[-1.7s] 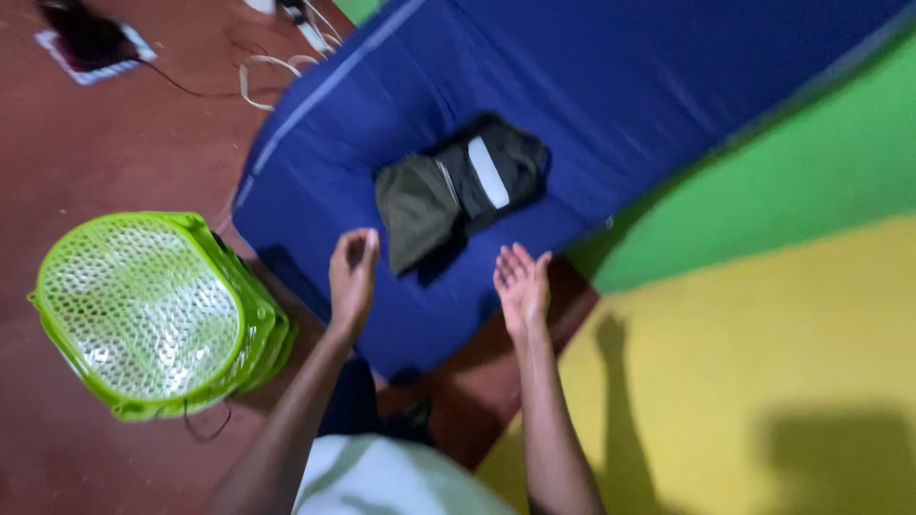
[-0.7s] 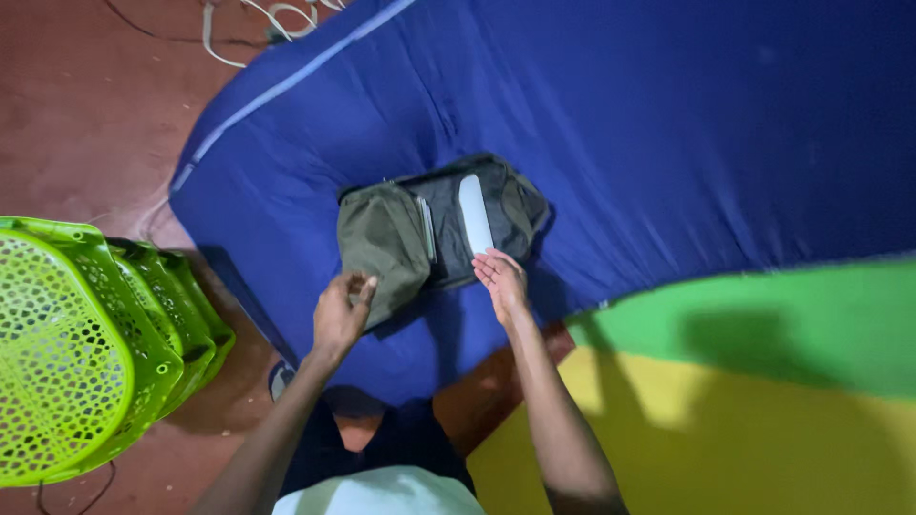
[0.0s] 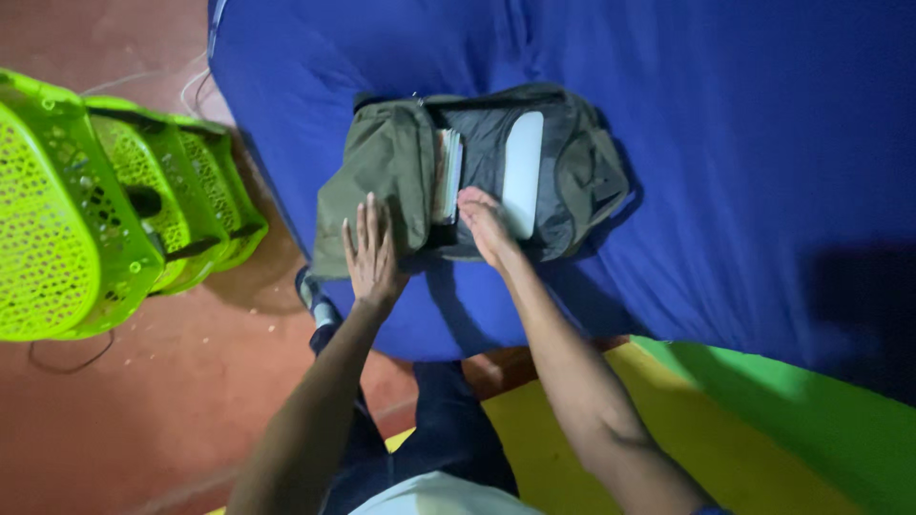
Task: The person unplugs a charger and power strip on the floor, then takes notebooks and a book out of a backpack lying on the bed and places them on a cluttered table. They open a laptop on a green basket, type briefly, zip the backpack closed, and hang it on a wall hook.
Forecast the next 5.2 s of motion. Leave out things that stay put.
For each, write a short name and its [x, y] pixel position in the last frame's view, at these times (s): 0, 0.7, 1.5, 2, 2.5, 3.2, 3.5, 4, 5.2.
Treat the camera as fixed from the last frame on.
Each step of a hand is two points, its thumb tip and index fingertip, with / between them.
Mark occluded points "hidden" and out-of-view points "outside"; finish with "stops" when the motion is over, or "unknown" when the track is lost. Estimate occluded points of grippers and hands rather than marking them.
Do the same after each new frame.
small yellow diary: hidden hidden hidden hidden hidden [440, 190] [458, 212] [416, 232] [385, 255]
purple NewFortis Sacco spiral notebook: [442, 175] [441, 160] [451, 130] [451, 130] [451, 130] [451, 130] [451, 130] [440, 158] [537, 192]
left hand: [394, 264]/[383, 205] [355, 265]/[353, 251] [258, 177]/[251, 150] [325, 149]/[332, 101] [350, 168]/[352, 122] [428, 273]/[453, 259] [441, 249]/[426, 199] [400, 244]/[394, 236] [384, 264]/[362, 257]
right hand: [463, 193]/[461, 178] [429, 192]/[450, 171] [397, 198]/[403, 180] [354, 170]/[354, 163] [346, 166]/[354, 155] [439, 190]/[456, 183] [459, 218]/[464, 210] [437, 173]/[465, 168] [525, 202]/[541, 178]

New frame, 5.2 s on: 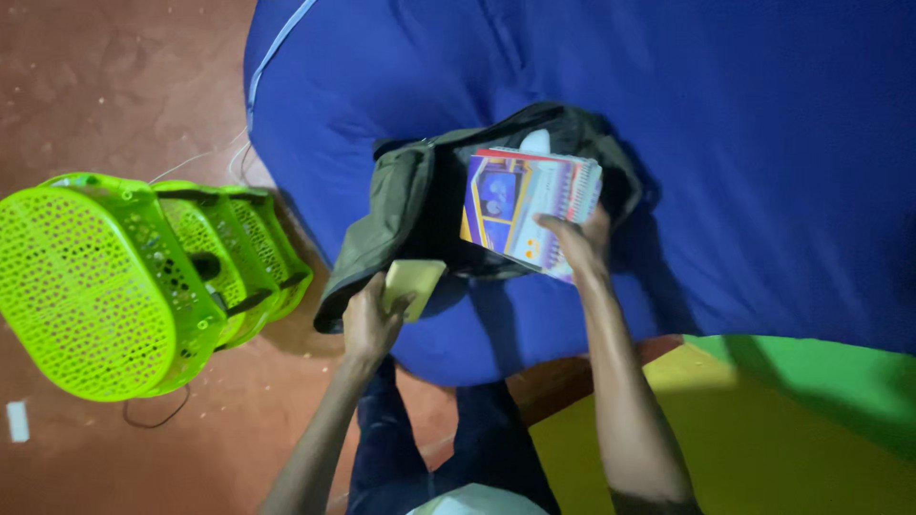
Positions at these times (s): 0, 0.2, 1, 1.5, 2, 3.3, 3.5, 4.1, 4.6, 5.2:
small yellow diary: [412, 286] [440, 301] [306, 472] outside outside outside outside outside outside outside
purple NewFortis Sacco spiral notebook: [527, 209] [596, 245] outside outside outside outside outside outside outside outside
left hand: [412, 294]/[392, 291] [442, 308]/[427, 303] [293, 471]/[267, 441] outside outside outside outside outside outside outside
right hand: [537, 218]/[549, 192] [597, 244]/[610, 213] [350, 454]/[336, 396] outside outside outside outside outside outside outside

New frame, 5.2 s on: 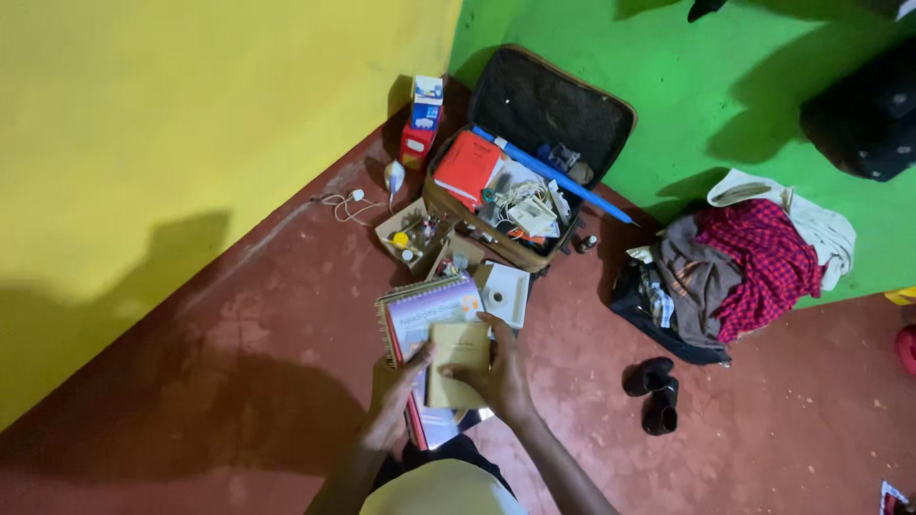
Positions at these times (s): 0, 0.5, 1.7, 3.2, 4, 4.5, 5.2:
small yellow diary: [459, 363] [437, 212] [390, 111] [423, 151] [399, 183] [409, 198] [410, 203]
purple NewFortis Sacco spiral notebook: [426, 351] [418, 217] [402, 116] [437, 151] [404, 181] [413, 194] [414, 199]
black Kasuku notebook: hidden hidden hidden [499, 106] [473, 157] [467, 159] hidden
purple NewFortis Sacco spiral notebook: hidden hidden [444, 75] [479, 138] [439, 166] [448, 179] [471, 161]
left hand: [432, 342]/[434, 340] [418, 220]/[420, 216] [384, 93]/[398, 109] [422, 137]/[435, 152] [402, 175]/[403, 180] [406, 190]/[408, 195] [409, 193]/[410, 200]
right hand: [445, 368]/[476, 315] [434, 210]/[453, 181] [440, 78]/[442, 85] [507, 117]/[512, 124] [485, 160]/[485, 157] [463, 187]/[461, 184] [475, 176]/[483, 176]

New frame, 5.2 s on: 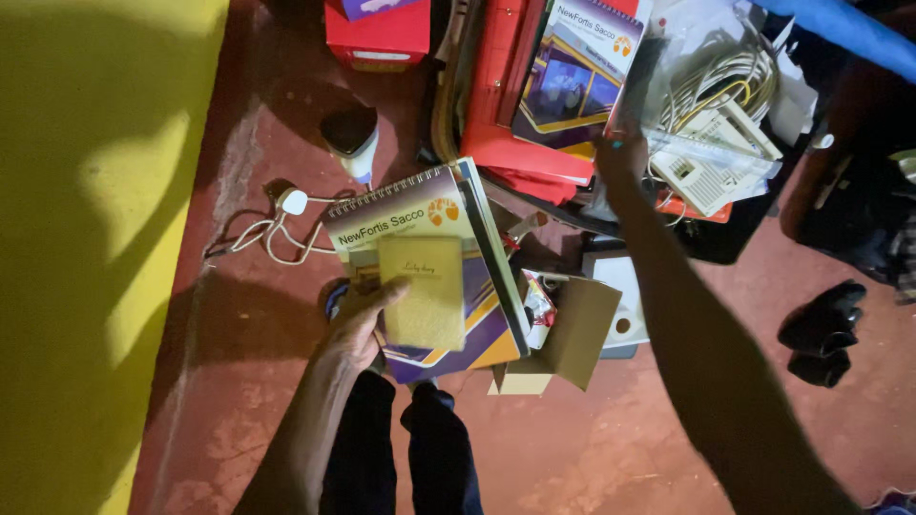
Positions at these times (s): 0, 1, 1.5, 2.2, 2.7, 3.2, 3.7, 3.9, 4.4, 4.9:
small yellow diary: [422, 292] [427, 252] [406, 286] [460, 264] [439, 267] [461, 267] [468, 245] [475, 237] [420, 232] [456, 223]
purple NewFortis Sacco spiral notebook: [426, 269] [437, 241] [416, 276] [466, 255] [443, 262] [460, 255] [517, 235] [519, 223] [457, 213] [502, 206]
purple NewFortis Sacco spiral notebook: [578, 77] [577, 53] hidden hidden hidden hidden hidden hidden hidden hidden
blue patterned spiral notebook: hidden [599, 160] [548, 65] [580, 29] [580, 29] hidden hidden hidden hidden hidden
red and white shorthand notebook: hidden [508, 213] [482, 266] [547, 234] [594, 133] [569, 65] [569, 65] [569, 65] [569, 65] hidden
black Kasuku notebook: hidden hidden hidden [536, 239] [503, 230] [525, 229] [589, 216] [586, 198] [589, 74] [578, 68]
left hand: [411, 277]/[413, 255] [404, 247]/[418, 234] [392, 273]/[392, 259] [447, 251]/[447, 224] [422, 261]/[427, 242] [441, 261]/[443, 248] [454, 233]/[460, 219] [466, 235]/[467, 210] [412, 226]/[411, 205] [451, 213]/[450, 196]
right hand: [582, 97]/[605, 86] [668, 219]/[654, 229] [618, 56]/[605, 74] [545, 277]/[530, 277] [627, 136]/[610, 129] [557, 183]/[558, 180] [587, 269]/[569, 271] [575, 266]/[573, 267] [607, 92]/[605, 84] [562, 193]/[532, 210]

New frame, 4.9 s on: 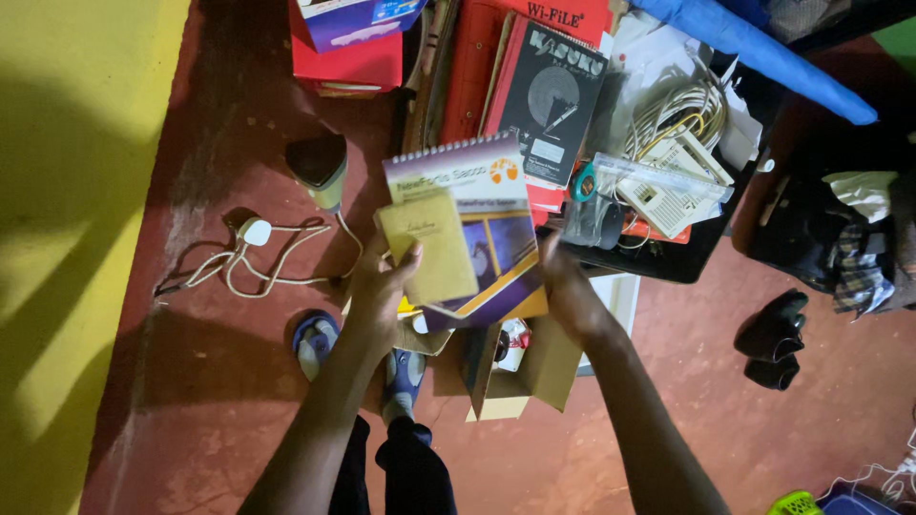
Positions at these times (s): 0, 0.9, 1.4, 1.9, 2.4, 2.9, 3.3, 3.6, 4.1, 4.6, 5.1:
small yellow diary: [426, 249] [478, 231] [565, 123] stops
purple NewFortis Sacco spiral notebook: [472, 232] [553, 117] stops
brown suitcase: [601, 122] [601, 122] [601, 122] [601, 122] [601, 122] [601, 122] [601, 122] [601, 122] [601, 122] [810, 19] [672, 27]
left hand: [422, 243]/[420, 224] [472, 234]/[467, 223] [462, 236]/[464, 219] [441, 385]/[443, 349] outside outside outside outside outside outside outside
right hand: [536, 226]/[506, 242] [497, 241]/[481, 226] [560, 125]/[559, 119] [578, 368]/[554, 339] outside outside outside outside outside outside outside

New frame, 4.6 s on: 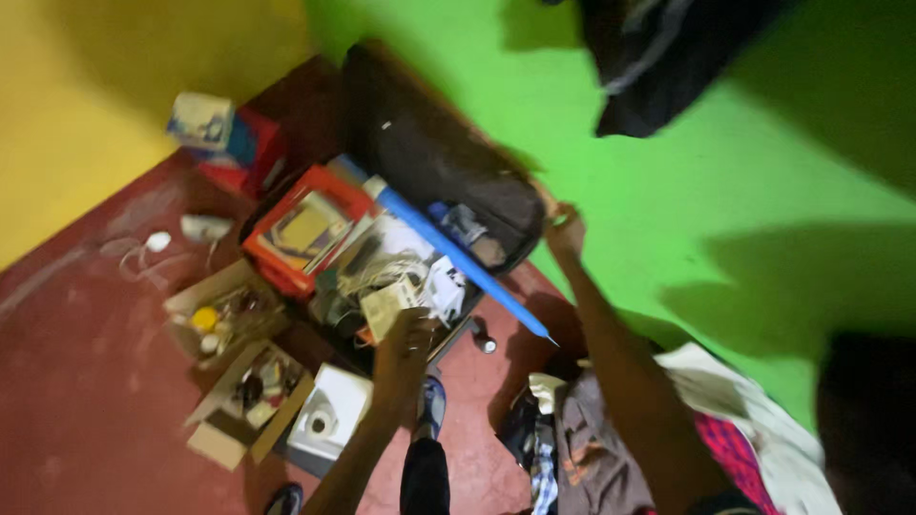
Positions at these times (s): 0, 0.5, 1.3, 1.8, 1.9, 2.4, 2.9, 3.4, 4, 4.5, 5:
brown suitcase: [401, 215] [390, 216] [373, 265] [367, 253] [367, 253] [367, 253] [367, 253] hidden hidden hidden hidden
left hand: [431, 332]/[429, 314] [442, 321]/[439, 314] [400, 374]/[396, 357] [393, 374]/[390, 361] [387, 370]/[383, 358] [338, 494]/[357, 442] outside outside outside outside outside
right hand: [550, 203]/[560, 193] [517, 207]/[526, 198] [381, 357]/[370, 360] [388, 358]/[389, 355] [402, 333]/[401, 336] [480, 432]/[460, 421] outside outside outside outside outside

